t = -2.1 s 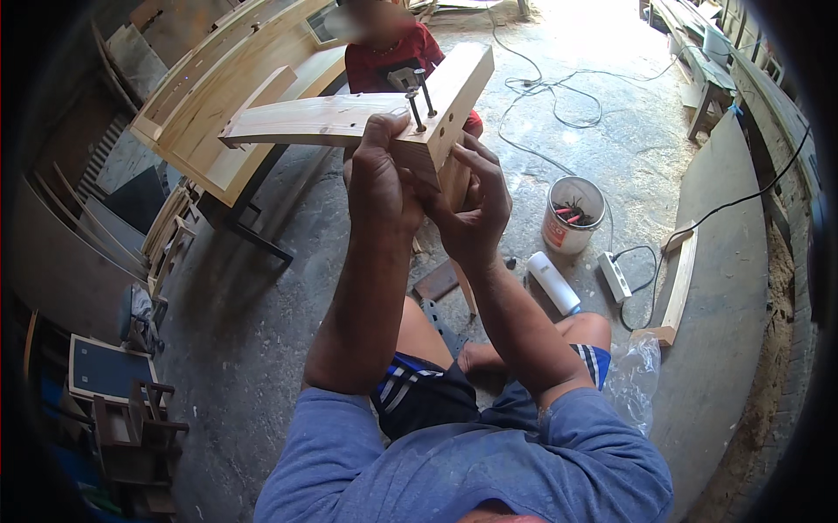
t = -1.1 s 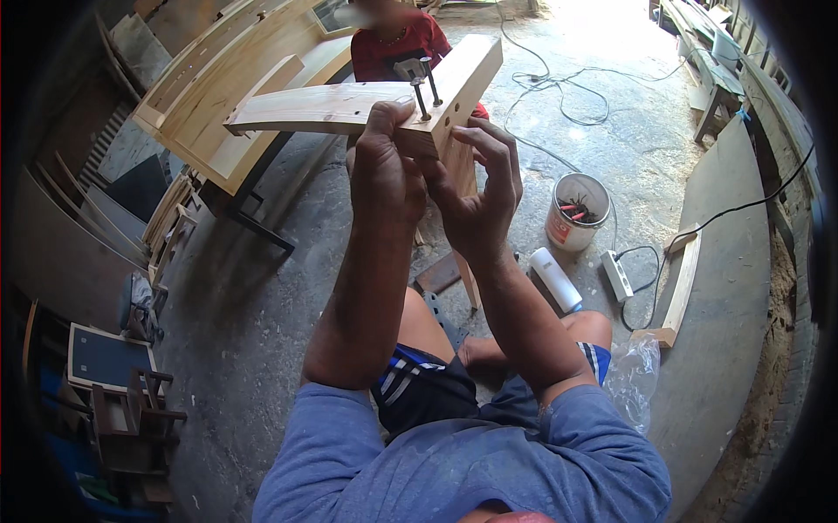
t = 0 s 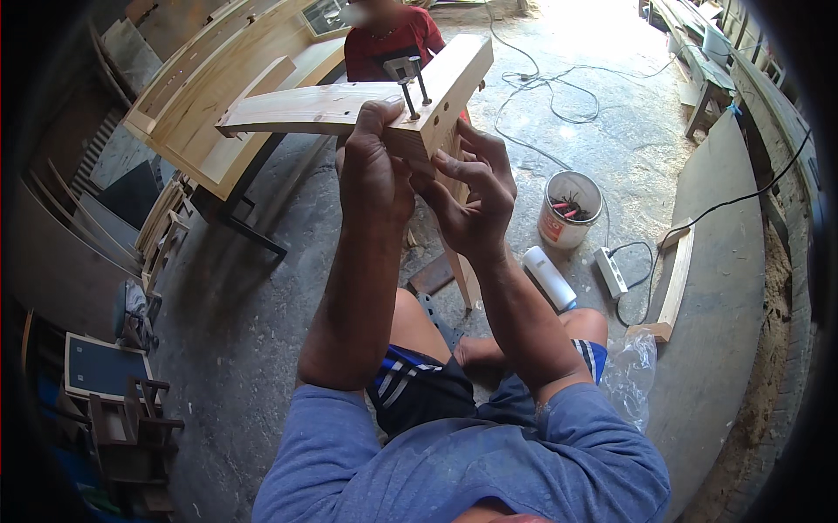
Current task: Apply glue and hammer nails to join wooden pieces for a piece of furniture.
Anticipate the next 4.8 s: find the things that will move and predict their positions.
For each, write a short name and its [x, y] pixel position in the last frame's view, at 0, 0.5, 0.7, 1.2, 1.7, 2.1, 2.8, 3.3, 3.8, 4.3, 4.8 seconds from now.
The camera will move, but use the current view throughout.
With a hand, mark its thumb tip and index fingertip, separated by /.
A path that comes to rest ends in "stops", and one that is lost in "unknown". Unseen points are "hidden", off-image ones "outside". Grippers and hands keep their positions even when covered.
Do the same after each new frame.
claw hammer: hidden hidden hidden [506, 289] [504, 280] [527, 253] [592, 21] [497, 35] [646, 41] [593, 48] [619, 65]
left hand: [377, 107]/[413, 104] [386, 102]/[418, 99] [398, 103]/[418, 103] [385, 100]/[401, 93] [377, 97]/[419, 91] [381, 93]/[408, 93] [386, 96]/[422, 92] [386, 95]/[417, 88] [394, 98]/[401, 92] [393, 94]/[396, 88] [393, 89]/[394, 85]
right hand: [414, 180]/[435, 157] [420, 178]/[449, 151] [419, 175]/[445, 151] [507, 243]/[513, 237] [513, 298]/[522, 288] [530, 278]/[536, 272] [630, 54]/outside [604, 46]/outside [629, 11]/outside [607, 58]/[590, 2] [595, 35]/outside

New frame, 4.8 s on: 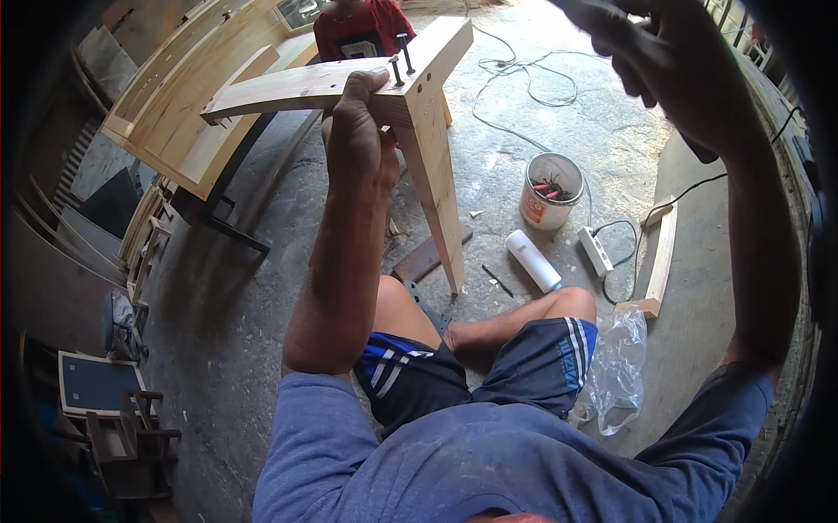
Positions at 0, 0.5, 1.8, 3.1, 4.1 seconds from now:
claw hammer: [602, 26] [548, 52] outside [693, 57] [498, 64]
left hand: [373, 72]/[374, 69] [374, 75]/[382, 73] [364, 75]/[370, 75] [376, 73]/[378, 77] [459, 129]/[420, 83]
right hand: [576, 11]/outside [554, 23]/outside outside [608, 26]/[613, 2] [579, 109]/[542, 41]

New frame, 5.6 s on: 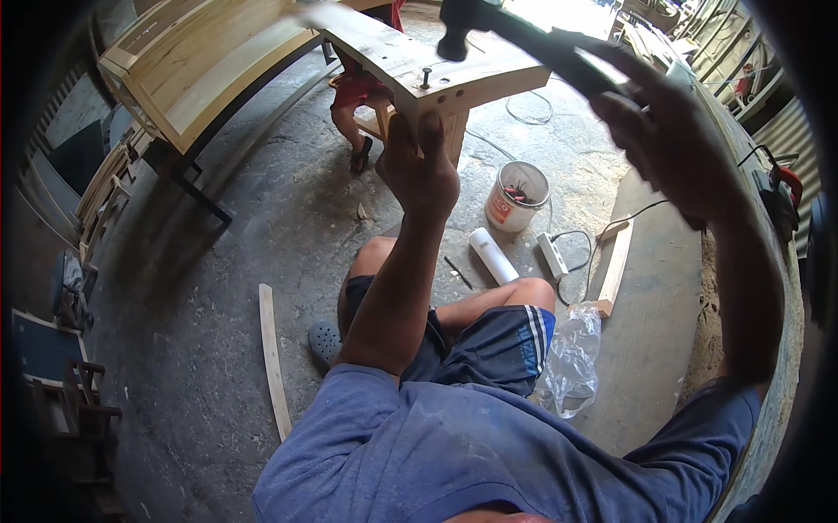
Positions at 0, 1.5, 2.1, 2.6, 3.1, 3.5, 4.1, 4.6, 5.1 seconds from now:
wooden frame assembly with curved rail: [386, 55] [393, 57] [387, 58] [371, 53] [357, 73] [332, 88] [331, 118] [266, 122] [280, 186]
claw hammer: [550, 55] [680, 94] [605, 130] [593, 209] [478, 248] [535, 255] [537, 270] stops
left hand: [431, 117]/[414, 98] [476, 131]/[458, 131] [501, 135]/[457, 126] [467, 111]/[421, 104] [452, 151]/[417, 109] [450, 136]/[428, 97] [475, 150]/[455, 124] [375, 75]/[369, 77] [310, 145]/[312, 144]
right hand: [610, 63]/[609, 59] [647, 115]/[639, 71] [593, 182]/[590, 129] [542, 210]/[552, 187] [471, 257]/[478, 260] [534, 272]/[541, 262] [448, 279]/[454, 229] [455, 229]/[462, 219] [480, 220]/[481, 204]

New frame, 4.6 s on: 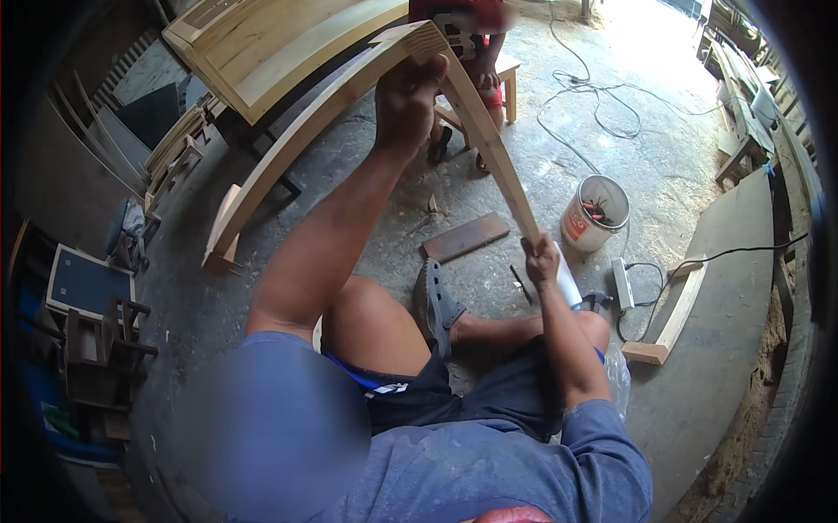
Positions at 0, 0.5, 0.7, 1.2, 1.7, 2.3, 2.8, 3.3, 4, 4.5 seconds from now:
wooden frame assembly with curved rail: [334, 102] [344, 160] [365, 167] [358, 185] [398, 179] stops
white glue bottle with blue nozzle: [567, 281] [567, 281] [567, 281] [567, 281] [555, 273] [547, 235] [578, 226] [597, 226] [699, 90] [674, 78]
tapered wooden leg piece: [296, 365] [296, 365] [296, 365] [321, 333] [331, 321] [288, 291] [223, 207] [452, 156] [556, 199] [560, 202]
left hand: [442, 63]/[436, 65] [380, 130]/[383, 129] [399, 151]/[404, 152] [325, 228]/[330, 234] [335, 339]/[316, 328] [294, 298]/[280, 286] [174, 216]/[192, 171] [410, 104]/[420, 100] [591, 240]/[576, 156] [590, 239]/[576, 157]
right hand: [524, 240]/[533, 231] [552, 234]/[556, 218] [554, 240]/[556, 223] [555, 232]/[558, 223] [555, 293]/[570, 261] [546, 264]/[561, 236] [560, 253]/[583, 236] [596, 239]/[588, 227] unknown

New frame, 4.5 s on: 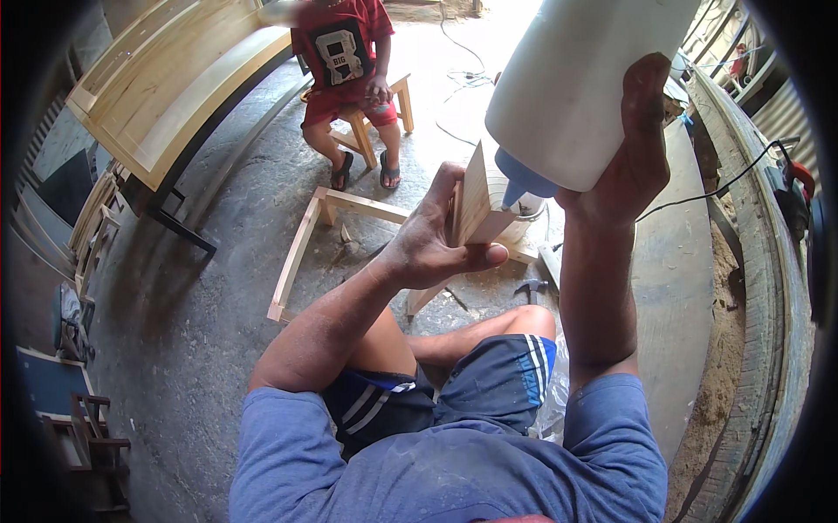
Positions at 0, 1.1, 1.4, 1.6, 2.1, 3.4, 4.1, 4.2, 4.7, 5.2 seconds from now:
wooden frame assembly with curved rail: [304, 233] [304, 233] [304, 233] [304, 233] [304, 233] [238, 172] [453, 42] [455, 35] [471, 41] [450, 58]
white glue bottle with blue nozzle: [583, 92] [569, 78] [563, 78] [532, 79] [466, 284] hidden [474, 294] stops
tapered wooden leg piece: [474, 216] [480, 221] [478, 223] [468, 227] [257, 233] [236, 347] [387, 198] [402, 187] [419, 176] [404, 182]
left hand: [511, 257]/[482, 176] [503, 270]/[485, 185] [500, 275]/[484, 186] [486, 286]/[476, 184] [195, 281]/[198, 204] [154, 414]/[141, 301] [394, 176]/[366, 129] [402, 138]/[390, 121] [429, 123]/[429, 113] [406, 119]/[414, 99]
right hand: [674, 100]/[597, 19] [628, 53]/[596, 1] [626, 36]/outside [557, 65]/outside [481, 301]/[478, 270] [251, 104]/[248, 107] outside outside/[478, 0] [506, 5]/[490, 10] [493, 9]/[476, 16]

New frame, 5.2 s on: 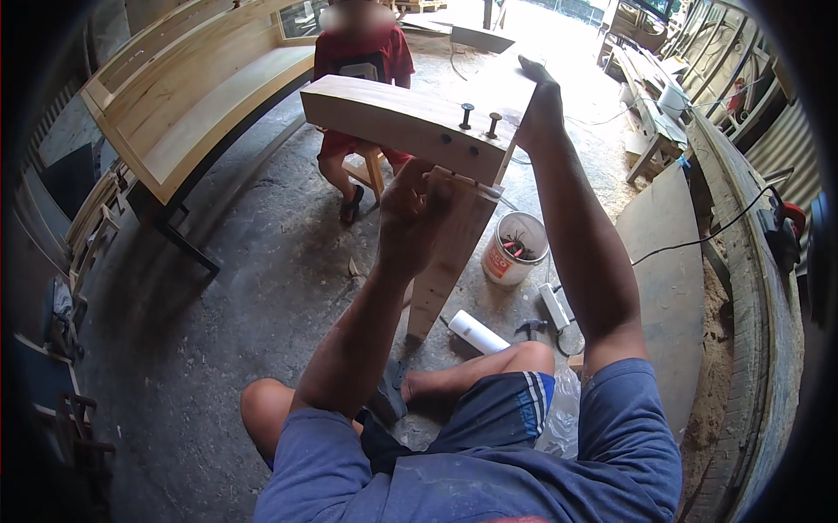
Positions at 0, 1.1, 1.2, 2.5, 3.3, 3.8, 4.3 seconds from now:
wooden frame assembly with curved rail: [478, 107] [392, 144] [391, 143] [404, 152] [404, 156] [445, 164] [471, 120]
tapered wooden leg piece: [448, 251] [417, 263] [414, 263] [418, 259] [422, 264] [414, 262] [417, 252]
left hand: [446, 181]/[450, 155] [404, 198]/[412, 163] [402, 196]/[411, 162] [412, 207]/[426, 176] [404, 208]/[414, 178] [410, 223]/[455, 95] [392, 213]/[454, 146]
right hand: [523, 59]/[504, 63] [467, 207]/[405, 114] [467, 214]/[403, 122] [473, 221]/[417, 151] [474, 217]/[420, 148] [455, 213]/[408, 140] [468, 233]/[491, 144]

